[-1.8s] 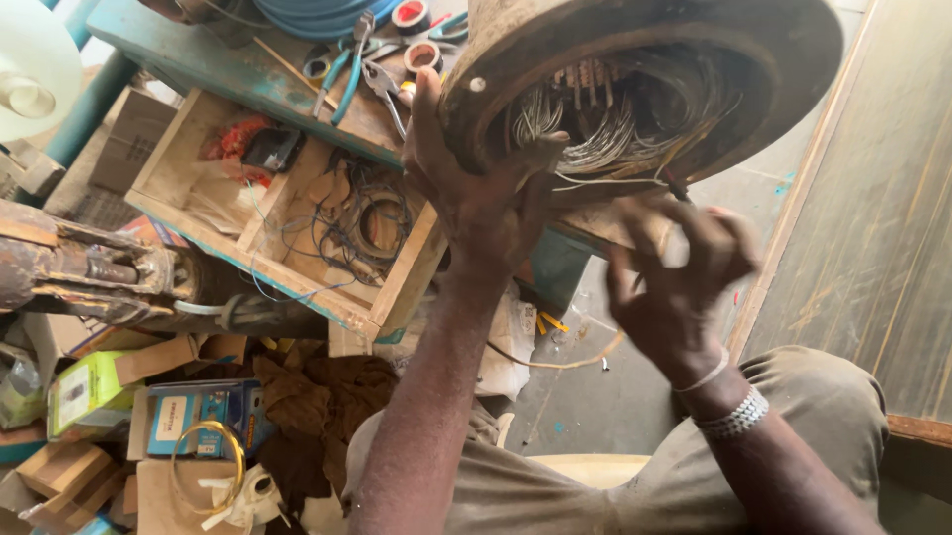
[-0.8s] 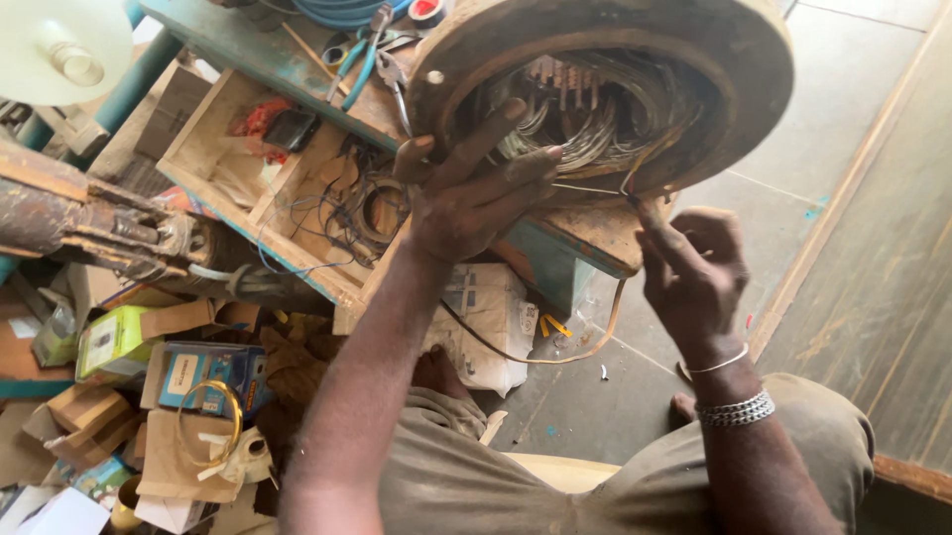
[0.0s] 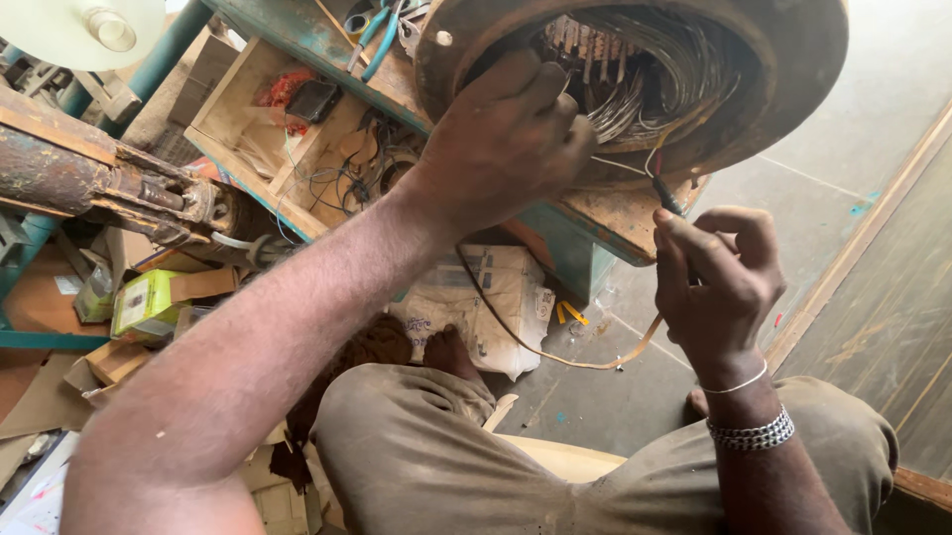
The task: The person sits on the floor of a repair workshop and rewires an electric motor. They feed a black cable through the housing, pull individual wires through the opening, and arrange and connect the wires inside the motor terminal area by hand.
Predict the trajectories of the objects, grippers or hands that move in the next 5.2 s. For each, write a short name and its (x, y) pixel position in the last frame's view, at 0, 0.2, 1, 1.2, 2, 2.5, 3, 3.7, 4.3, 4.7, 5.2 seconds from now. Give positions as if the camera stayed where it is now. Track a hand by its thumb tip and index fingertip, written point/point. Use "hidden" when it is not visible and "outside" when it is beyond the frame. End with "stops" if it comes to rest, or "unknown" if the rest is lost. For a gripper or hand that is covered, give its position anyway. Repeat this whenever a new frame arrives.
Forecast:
black-taped flat cable: (687, 267) (657, 267) (585, 268) (523, 251) (509, 195) (498, 198) (497, 228) (525, 240) (530, 323) (587, 348) (596, 282)
bundle of silvery winding wires: (625, 113) (623, 118) (588, 112) (570, 112) (543, 117) (543, 117) (543, 117) (543, 117) (543, 117) hidden hidden
left hand: (551, 138)/(543, 137) (555, 140)/(553, 137) (577, 150)/(559, 162) (577, 153)/(560, 162) (509, 234)/(499, 198) (493, 227)/(495, 192) (486, 259)/(497, 219) (526, 266)/(524, 230) (568, 37)/(588, 20) (614, 74)/(649, 40) (660, 77)/(687, 101)
right hand: (657, 228)/(663, 218) (654, 265)/(651, 223) (594, 255)/(630, 202) (561, 233)/(617, 191) (543, 196)/(615, 160) (657, 184)/(692, 162) (630, 204)/(660, 171) (639, 209)/(659, 173) (640, 181)/(781, 143) (643, 184)/(715, 125) (638, 384)/(723, 224)

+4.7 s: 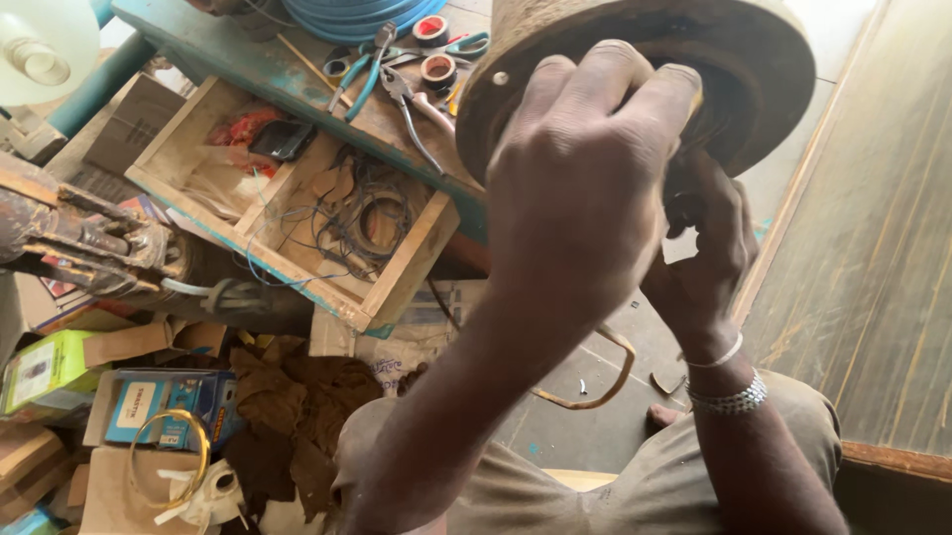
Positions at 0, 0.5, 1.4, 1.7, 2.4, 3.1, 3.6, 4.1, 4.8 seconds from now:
black-taped flat cable: (619, 351) (661, 280) (900, 118) (885, 98) (895, 85) (876, 172) (914, 209) (948, 98) (907, 84)
bundle of silvery winding wires: hidden hidden (555, 148) (547, 148) (586, 151) (581, 155) (595, 137) stops
left hand: (663, 113)/(696, 88) (704, 116)/(742, 131) (694, 201)/(668, 151) (680, 187)/(660, 149) (666, 162)/(663, 152) (669, 167)/(660, 156) (660, 162)/(667, 167) (664, 156)/(668, 157) (662, 151)/(665, 154)
right hand: (634, 210)/(693, 160) (682, 372)/(734, 232) outside outside outside (887, 269)/(874, 225) outside/(918, 183) outside outside

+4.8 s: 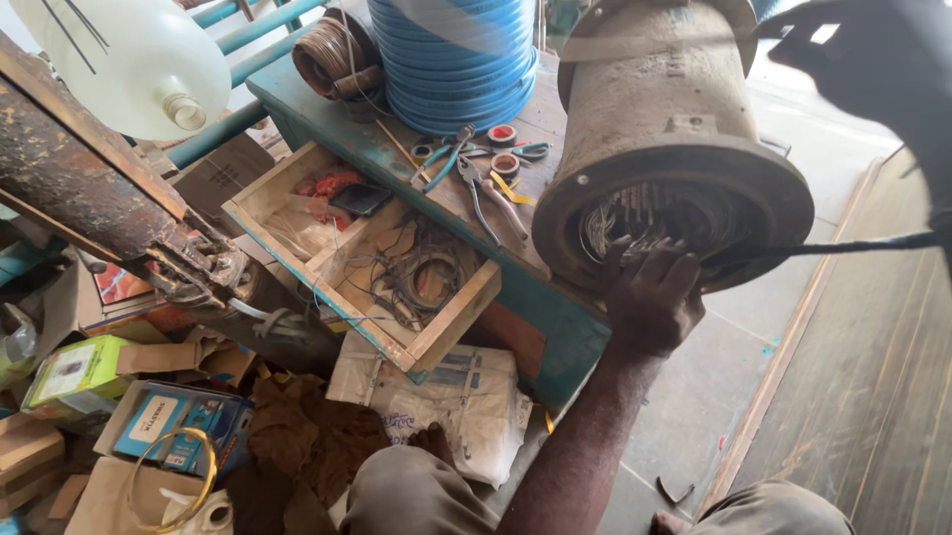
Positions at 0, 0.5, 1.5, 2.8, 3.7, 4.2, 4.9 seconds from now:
black-taped flat cable: (885, 244) (927, 255) (532, 182) (580, 176) (508, 242) (507, 245) (505, 249)
bundle of silvery winding wires: (637, 241) (632, 249) (617, 252) (604, 247) (633, 262) stops
left hand: (690, 264)/(693, 266) (691, 271)/(690, 269) (696, 286)/(700, 269) (702, 273)/(688, 274) (652, 316)/(612, 284) (646, 306)/(610, 275) (684, 304)/(670, 303)
right hand: (798, 44)/outside (946, 95)/outside (668, 203)/(661, 166) (708, 284)/(809, 238) (701, 287)/(815, 244) (713, 289)/(839, 250) (711, 278)/(828, 237)

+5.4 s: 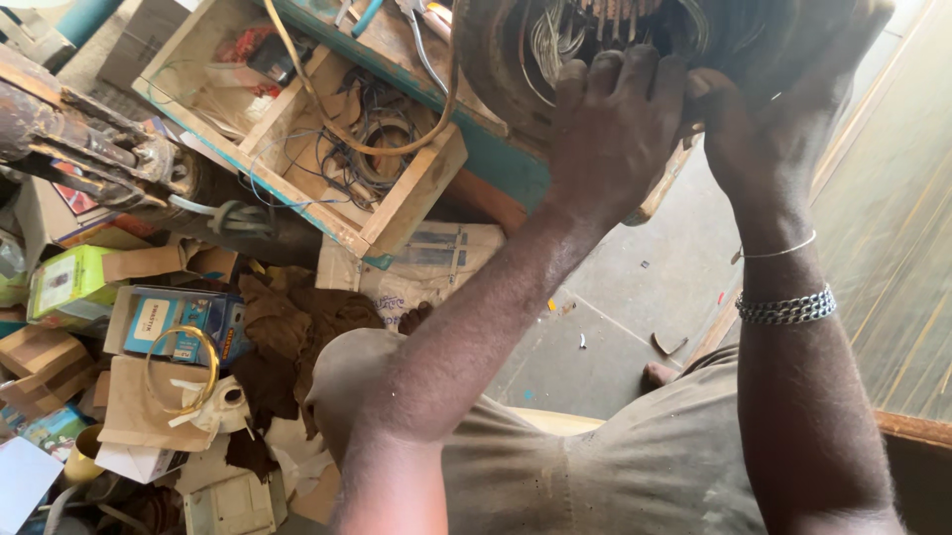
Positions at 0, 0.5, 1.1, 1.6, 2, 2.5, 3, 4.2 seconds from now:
black-taped flat cable: (451, 89) (450, 86) (451, 87) (453, 82) (453, 85) (451, 91) (459, 73) outside
bundle of silvery winding wires: (562, 51) (562, 50) (565, 42) (562, 38) (563, 44) (561, 44) (564, 65) (606, 68)
left hand: (680, 102)/(668, 66) (660, 106)/(670, 55) (634, 103)/(656, 70) (669, 103)/(667, 63) (691, 105)/(669, 88) (670, 99)/(669, 75) (658, 103)/(674, 72) (520, 133)/(547, 105)
right hand: (709, 92)/(860, 4) (704, 95)/outside (703, 95)/(864, 14) (726, 93)/(868, 28) (727, 102)/(877, 37) (720, 119)/(729, 76) (744, 79)/(723, 77) (735, 148)/(763, 123)

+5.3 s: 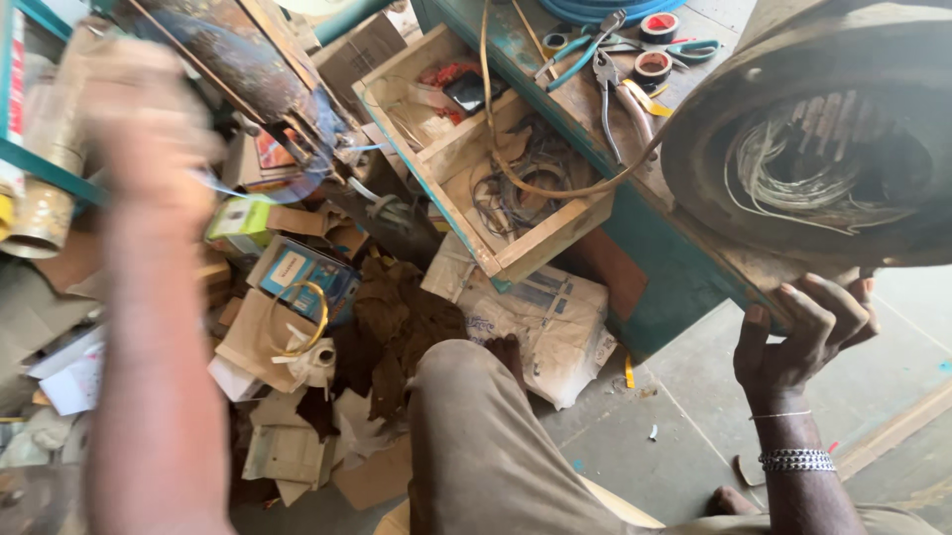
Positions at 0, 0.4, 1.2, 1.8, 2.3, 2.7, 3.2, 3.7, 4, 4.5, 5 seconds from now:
thin blue wire: (253, 196) (403, 247) (760, 367) (770, 318) (767, 320) hidden hidden hidden hidden hidden hidden
left hand: (160, 103)/(164, 95) (188, 225)/(201, 218) (540, 306)/(530, 245) (692, 313)/(694, 290) (760, 323)/(759, 310) (799, 202)/(833, 161) (790, 159)/(810, 139) (802, 168)/(825, 138) (831, 164)/(836, 156) (835, 159)/(833, 167) (810, 154)/(800, 163)
right hand: (755, 302)/(781, 297) (724, 309)/(741, 297) (834, 390)/(825, 389) (846, 342)/(840, 344) (787, 326)/(790, 324) (857, 321)/(883, 305) (807, 307)/(821, 297) (796, 305)/(815, 296) (792, 306)/(812, 296) stops

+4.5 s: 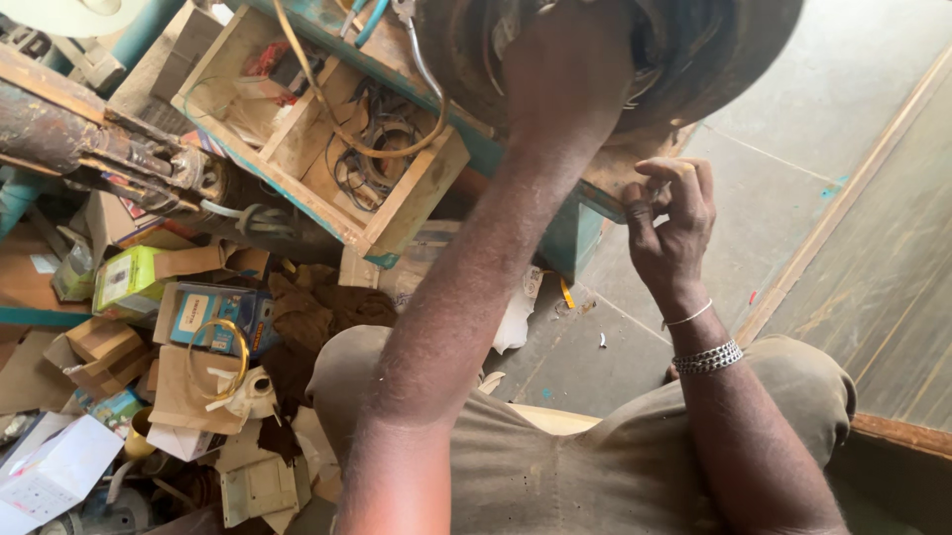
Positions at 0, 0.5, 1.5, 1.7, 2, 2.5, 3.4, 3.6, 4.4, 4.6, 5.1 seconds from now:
left hand: (610, 26)/(615, 35) (595, 29)/(592, 40) (595, 26)/(590, 19) (593, 17)/(589, 2) (585, 11)/outside (605, 52)/outside (603, 80)/(599, 83) (591, 92)/(596, 61) (599, 122)/(595, 119) (586, 24)/outside (585, 11)/outside
right hand: (629, 181)/(640, 168) (627, 186)/(637, 168) (624, 187)/(638, 167) (608, 218)/(629, 180) (607, 227)/(618, 182) (606, 223)/(618, 177) (613, 225)/(622, 184) (619, 221)/(632, 185) (686, 168)/(699, 172) (668, 178)/(678, 172) (637, 195)/(643, 185)

